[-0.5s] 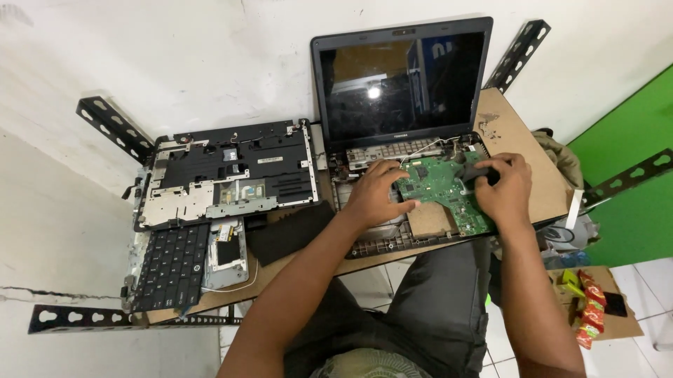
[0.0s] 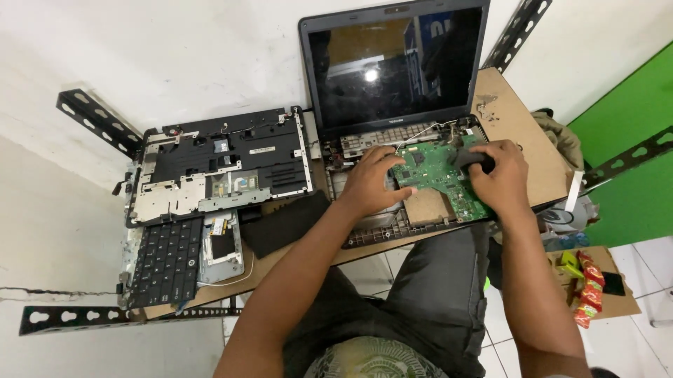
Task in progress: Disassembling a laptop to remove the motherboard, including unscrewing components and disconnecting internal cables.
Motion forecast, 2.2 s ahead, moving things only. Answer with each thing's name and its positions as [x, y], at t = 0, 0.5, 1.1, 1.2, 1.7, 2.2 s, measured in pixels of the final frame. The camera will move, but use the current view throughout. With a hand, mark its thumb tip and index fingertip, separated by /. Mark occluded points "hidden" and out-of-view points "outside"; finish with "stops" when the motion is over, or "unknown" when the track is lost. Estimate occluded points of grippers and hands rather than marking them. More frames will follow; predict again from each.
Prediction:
right hand: [479, 166]/[470, 154] [484, 164]/[477, 153] [480, 166]/[473, 152] [477, 168]/[470, 153] [469, 174]/[459, 163] [476, 167]/[469, 155]

